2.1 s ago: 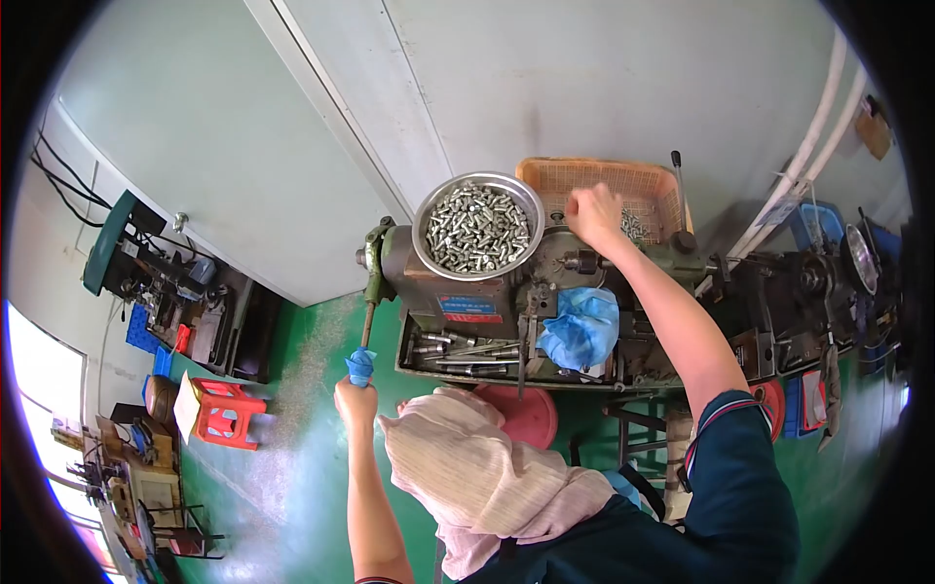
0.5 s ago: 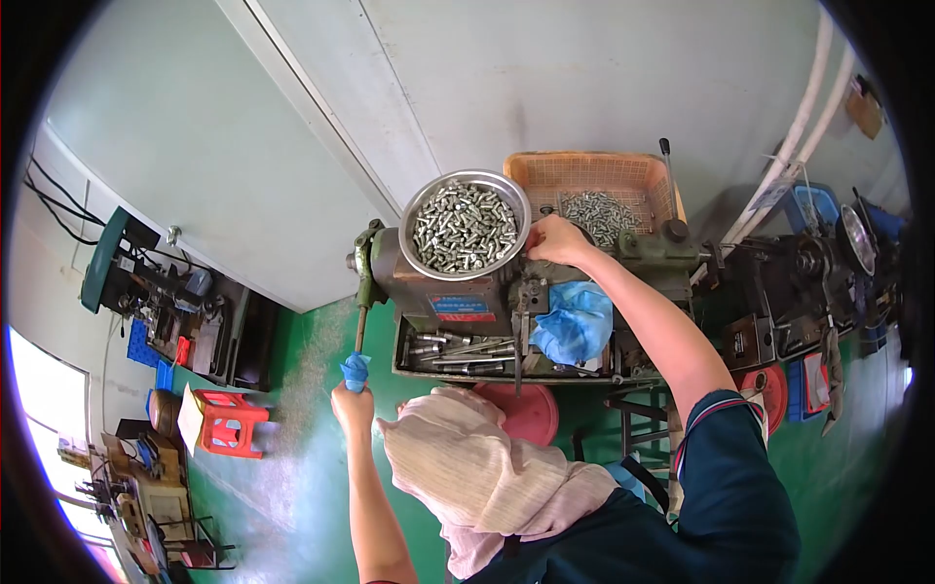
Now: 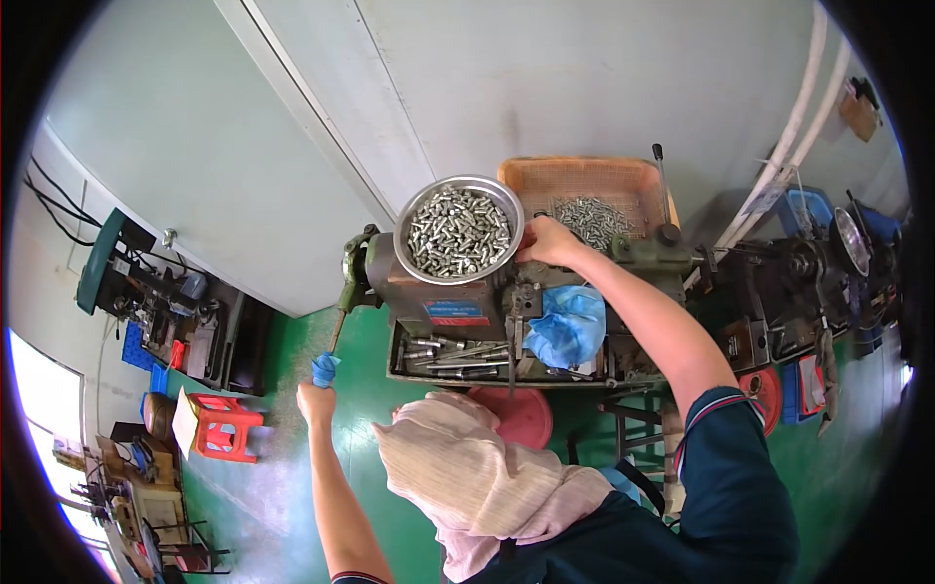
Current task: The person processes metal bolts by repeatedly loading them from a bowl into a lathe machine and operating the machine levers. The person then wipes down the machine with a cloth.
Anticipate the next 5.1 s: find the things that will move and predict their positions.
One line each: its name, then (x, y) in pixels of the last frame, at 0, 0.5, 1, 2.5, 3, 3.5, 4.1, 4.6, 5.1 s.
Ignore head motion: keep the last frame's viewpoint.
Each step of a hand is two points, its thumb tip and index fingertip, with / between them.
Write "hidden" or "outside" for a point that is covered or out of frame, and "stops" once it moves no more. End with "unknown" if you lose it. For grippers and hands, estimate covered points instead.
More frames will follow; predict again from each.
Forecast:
lathe lever with blue-wrapped handle: (335, 337) (331, 338) (331, 339) (332, 337) (354, 340) (354, 340) (356, 339) (354, 340) (344, 339)
metal lathe lever with black knob: (662, 178) (691, 201) (708, 246) (665, 178) stops
small metal bolt: hidden hidden hidden hidden hidden (473, 203) (516, 175) (522, 246) hidden
left hand: (324, 384)/(323, 383) (323, 384)/(323, 382) (323, 385)/(324, 381) (323, 386)/(327, 381) (356, 389)/(353, 388) (355, 387)/(353, 387) (355, 388)/(353, 388) (355, 389)/(354, 388) (340, 386)/(338, 386)
right hand: (521, 256)/(522, 248) (681, 191)/(692, 191) (721, 250)/(745, 261) (525, 255)/(525, 248) (522, 263)/(521, 254) (481, 205)/(482, 207) (520, 179)/(520, 178) (526, 262)/(525, 253) (518, 265)/(521, 254)

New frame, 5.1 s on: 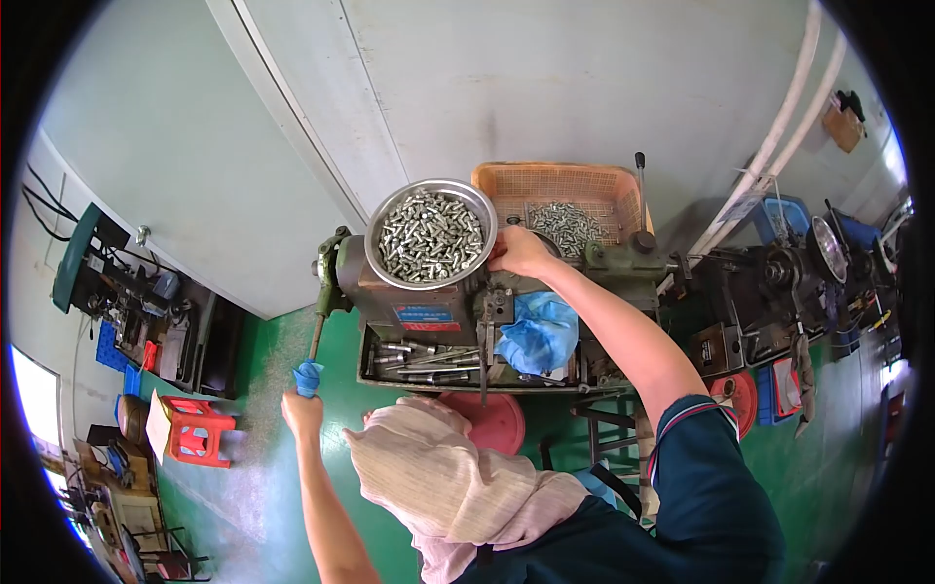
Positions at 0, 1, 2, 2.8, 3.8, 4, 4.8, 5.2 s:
lathe lever with blue-wrapped handle: (314, 343) (303, 341) (293, 340) (300, 343) (326, 345) stops
metal lathe lever with black knob: (641, 185) (684, 253) (679, 254) (641, 186) stops
small metal bolt: hidden hidden hidden hidden hidden (436, 211) (505, 234) (497, 254)
left hand: (310, 392)/(308, 391) (295, 387)/(294, 385) (291, 382)/(290, 383) (294, 388)/(295, 385) (327, 395)/(325, 393) stops
right hand: (491, 270)/(493, 259) (695, 258)/(718, 273) (690, 261)/(715, 272) (498, 258)/(499, 250) (461, 207)/(464, 204) (443, 213)/(446, 211) (503, 248)/(503, 241) (496, 267)/(497, 259)

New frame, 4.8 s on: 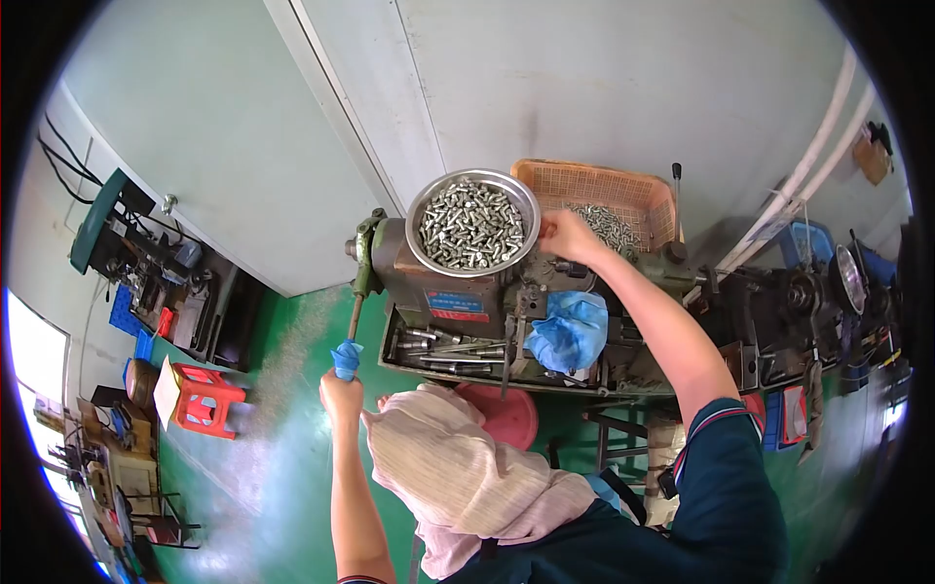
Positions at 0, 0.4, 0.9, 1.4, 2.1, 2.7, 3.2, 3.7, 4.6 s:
lathe lever with blue-wrapped handle: (352, 324) (353, 324) (329, 319) (330, 318) (330, 319) (330, 320) (329, 317) (342, 323) hidden
metal lathe lever with black knob: (678, 196) (678, 196) (678, 196) (705, 225) (714, 268) (714, 268) (675, 193) stops
small metal bolt: (544, 231) (534, 249) hidden hidden hidden hidden hidden hidden hidden
left hand: (351, 374)/(348, 373) (351, 373)/(349, 373) (314, 364)/(313, 363) (315, 365)/(314, 363) (316, 363)/(314, 362) (317, 363)/(314, 362) (314, 366)/(316, 363) (336, 373)/(333, 371) unknown
right hand: (540, 244)/(541, 238) (532, 263)/(533, 255) (532, 252)/(534, 244) (696, 213)/(707, 217) (725, 274)/(745, 287) (723, 278)/(742, 287) (547, 247)/(548, 238) (530, 261)/(531, 253) (493, 212)/(488, 208)

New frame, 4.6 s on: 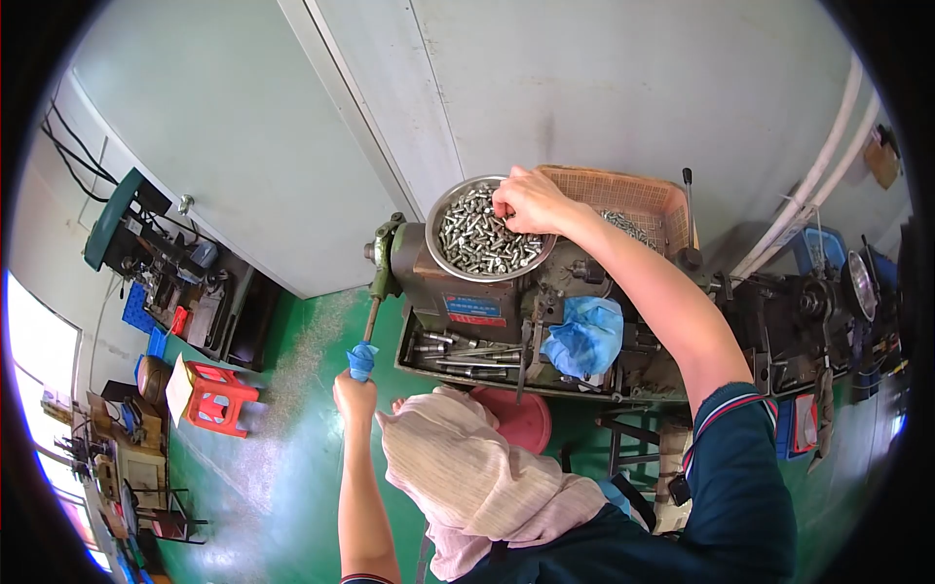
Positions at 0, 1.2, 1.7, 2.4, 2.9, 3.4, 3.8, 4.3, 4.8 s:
lathe lever with blue-wrapped handle: hidden (368, 326) (347, 320) (346, 321) (348, 321) (347, 322) (348, 321) (370, 327) (371, 326)
metal lathe lever with black knob: (690, 201) (690, 201) (690, 201) (729, 272) (727, 276) (728, 249) (690, 201) stops
small metal bolt: (500, 216) (549, 253) hidden hidden hidden hidden hidden hidden hidden
right hand: (511, 218)/(507, 213) (544, 267)/(546, 258) (635, 209)/(641, 207) (739, 281)/(761, 296) (738, 284)/(759, 297) (731, 248)/(749, 238) (556, 259)/(558, 253) (547, 268)/(548, 262) (544, 200)/(549, 200)

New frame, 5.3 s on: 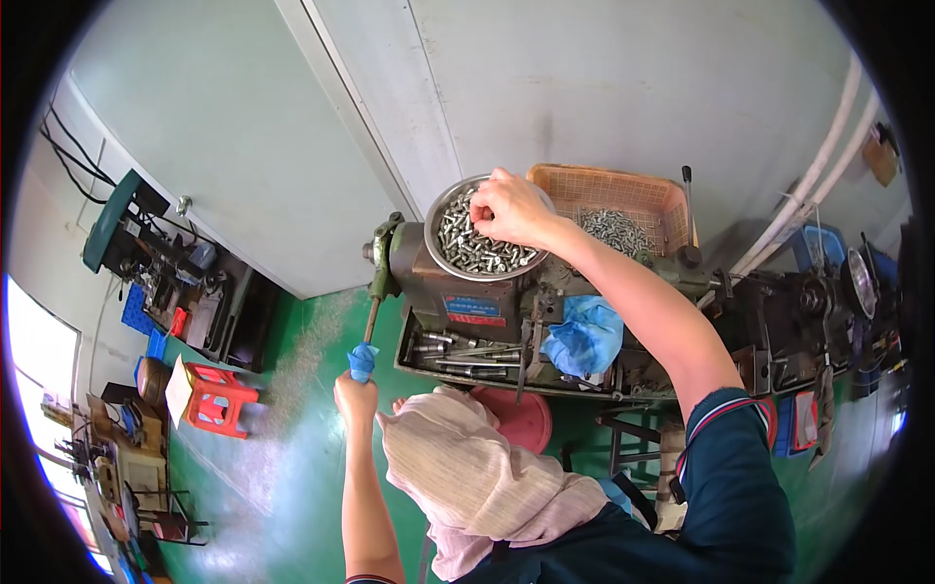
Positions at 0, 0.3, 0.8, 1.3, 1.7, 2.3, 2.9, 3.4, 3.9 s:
lathe lever with blue-wrapped handle: (368, 327) (370, 326) (369, 327) (369, 326) (349, 323) stops
metal lathe lever with black knob: (690, 199) (690, 199) (690, 199) (690, 199) (690, 199) (722, 243) (727, 272) (727, 273) (697, 201)
small metal bolt: (476, 219) (475, 216) (562, 222) (547, 254) hidden hidden hidden hidden hidden
left hand: (365, 376)/(363, 376) (366, 376)/(364, 376) (367, 376)/(363, 376) (367, 376)/(364, 375) (336, 369)/(334, 368) stops
right hand: (482, 221)/(483, 220) (481, 219)/(483, 218) (562, 232)/(561, 225) (547, 267)/(546, 259) (544, 260)/(547, 252) (720, 230)/(731, 232) (738, 278)/(757, 294) (736, 280)/(756, 294) (642, 225)/(648, 211)

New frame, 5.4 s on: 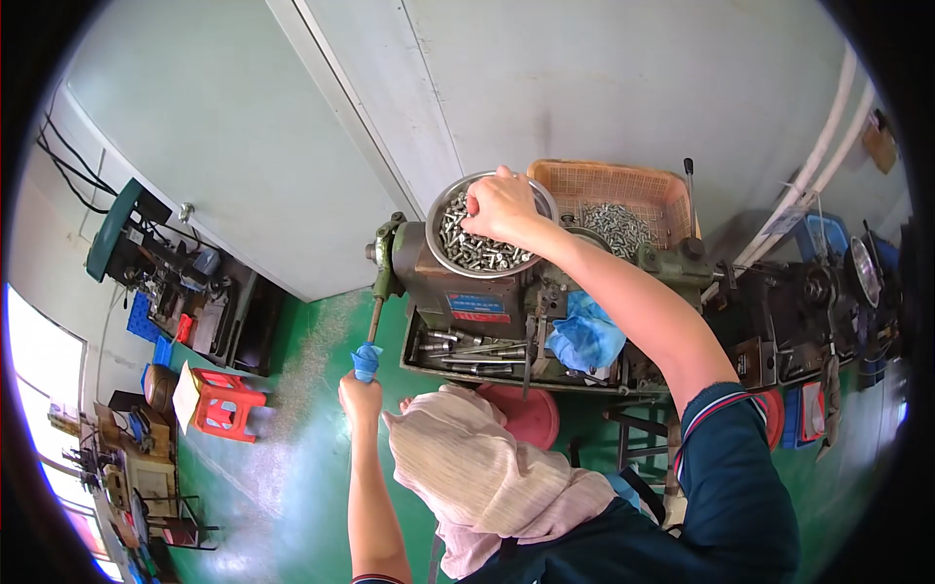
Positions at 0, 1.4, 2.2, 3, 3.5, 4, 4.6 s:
lathe lever with blue-wrapped handle: (373, 327) (372, 327) (350, 323) (349, 322) (350, 322) (349, 322) (366, 327)
metal lathe lever with black knob: (692, 191) (692, 191) (692, 191) (729, 261) (729, 264) (720, 233) (700, 195)
small metal bolt: (466, 219) (550, 249) hidden hidden hidden hidden hidden
left hand: (370, 376)/(367, 375) (370, 376)/(367, 376) (338, 367)/(334, 367) (338, 367)/(335, 367) (340, 365)/(335, 366) (338, 366)/(336, 366) (363, 378)/(362, 375)
right hand: (469, 223)/(477, 214) (550, 262)/(552, 255) (625, 211)/(632, 200) (739, 268)/(761, 281) (739, 270)/(759, 283) (716, 226)/(729, 210) (552, 262)/(552, 256)

